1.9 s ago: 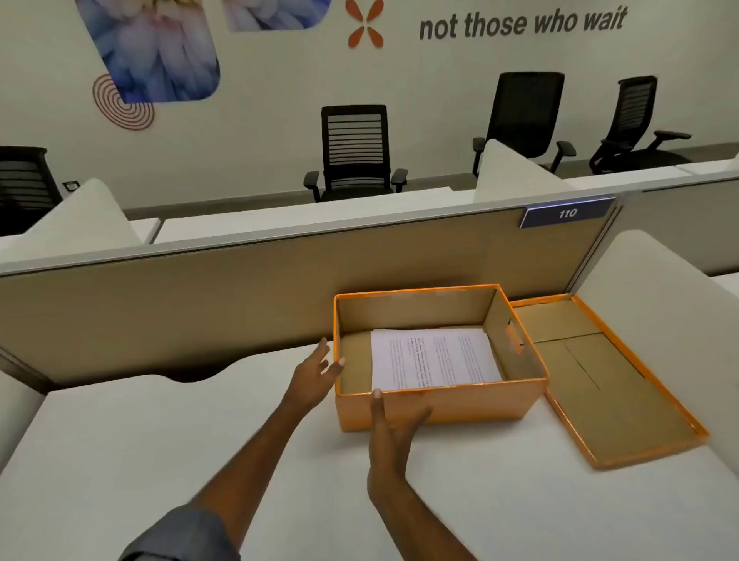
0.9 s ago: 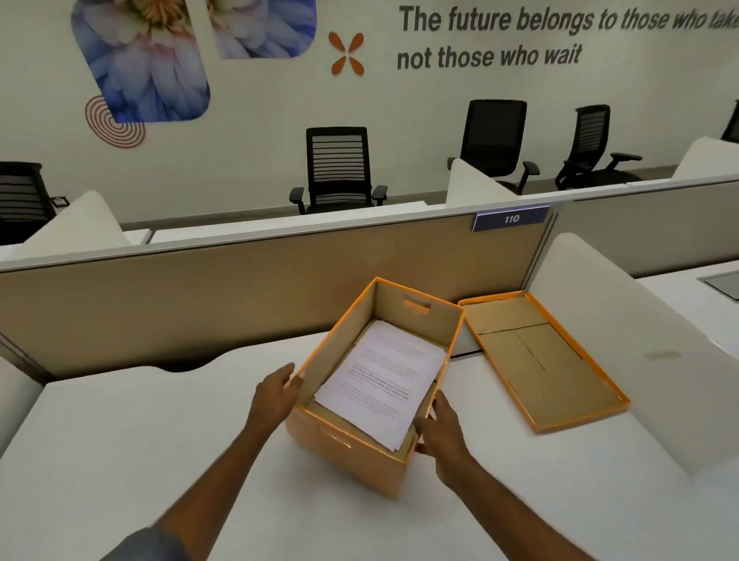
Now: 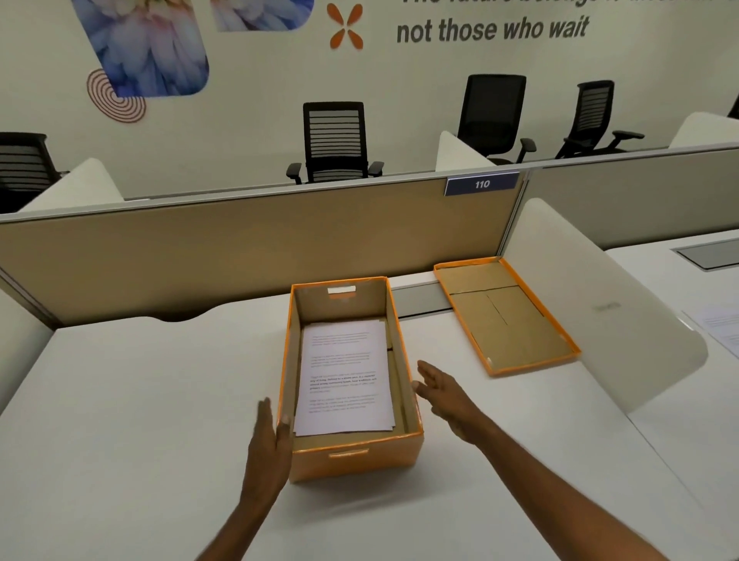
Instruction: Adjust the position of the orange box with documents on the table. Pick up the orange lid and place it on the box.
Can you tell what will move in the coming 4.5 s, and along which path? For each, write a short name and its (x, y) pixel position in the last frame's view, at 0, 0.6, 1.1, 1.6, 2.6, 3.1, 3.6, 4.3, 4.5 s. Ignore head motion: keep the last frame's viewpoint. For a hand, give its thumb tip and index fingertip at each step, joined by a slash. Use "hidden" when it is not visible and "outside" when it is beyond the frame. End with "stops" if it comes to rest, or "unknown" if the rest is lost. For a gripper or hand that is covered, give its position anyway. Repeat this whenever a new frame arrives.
orange box lid: (502, 313) (502, 313) (508, 317) (501, 341) (464, 295) (430, 256) (358, 321) (345, 351) (346, 355)
left hand: (286, 416)/(270, 397) (514, 370)/(498, 338) (519, 397)/(509, 380) (512, 413)/(468, 381) (494, 377)/(470, 318) (440, 333)/(414, 310) (276, 371)/(266, 364) (291, 418)/(275, 402) (289, 424)/(276, 408)
right hand: (416, 382)/(420, 360) (551, 381)/(547, 354) (554, 389)/(544, 377) (565, 395)/(570, 360) (552, 338)/(550, 315) (445, 371)/(426, 364) (389, 385)/(404, 356) (391, 399)/(411, 369) (394, 405)/(411, 374)

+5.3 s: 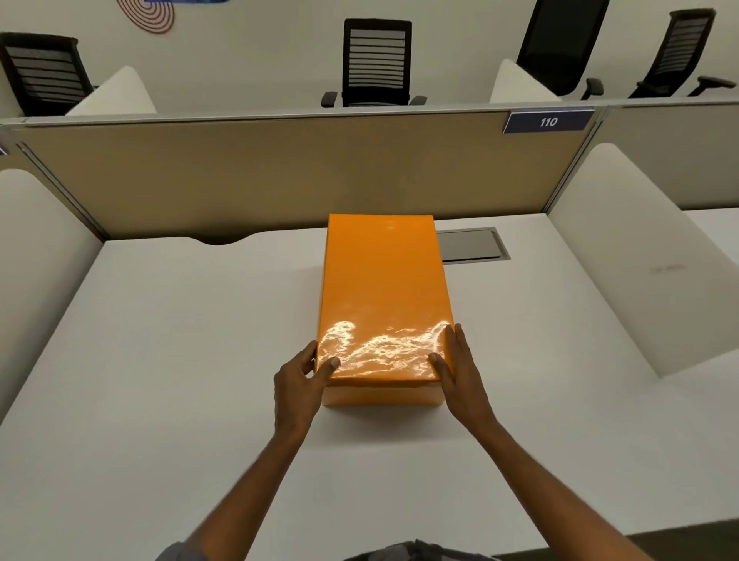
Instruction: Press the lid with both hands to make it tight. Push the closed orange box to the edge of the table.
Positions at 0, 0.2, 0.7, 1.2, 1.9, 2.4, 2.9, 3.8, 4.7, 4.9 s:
orange box with documents: (383, 396) (383, 396) (383, 396) (383, 396) (383, 396) (401, 430) (413, 460) (30, 346) outside outside
orange box lid: (383, 296) (384, 302) (386, 313) (386, 322) (388, 311) (389, 317) (385, 323) (90, 243) (57, 246) (56, 247)
left hand: (337, 362)/(324, 342) (336, 371)/(319, 351) (355, 282)/(335, 258) (377, 257)/(352, 243) (362, 371)/(322, 333) (341, 387)/(332, 372) (336, 402)/(320, 385) (14, 316)/(16, 302) (17, 314)/(18, 294) (27, 318)/(21, 298)
right hand: (434, 356)/(448, 327) (437, 365)/(450, 334) (416, 285)/(435, 254) (395, 279)/(410, 235) (431, 391)/(463, 340) (447, 386)/(446, 370) (447, 392)/(444, 377) (145, 309)/(152, 295) (58, 302)/(86, 272) (39, 321)/(83, 279)

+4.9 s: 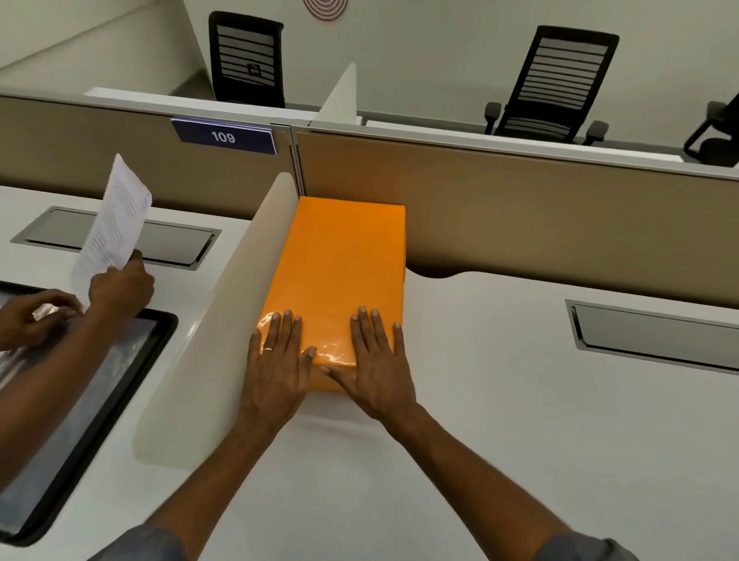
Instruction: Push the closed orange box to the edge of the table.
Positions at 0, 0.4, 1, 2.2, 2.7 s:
left hand: (301, 351)/(291, 323) (305, 333)/(307, 303) (304, 333)/(302, 302) (310, 347)/(301, 318) (310, 339)/(302, 309)
right hand: (328, 367)/(357, 318) (323, 367)/(332, 320) (320, 366)/(326, 321) (336, 371)/(350, 331) (329, 366)/(344, 325)

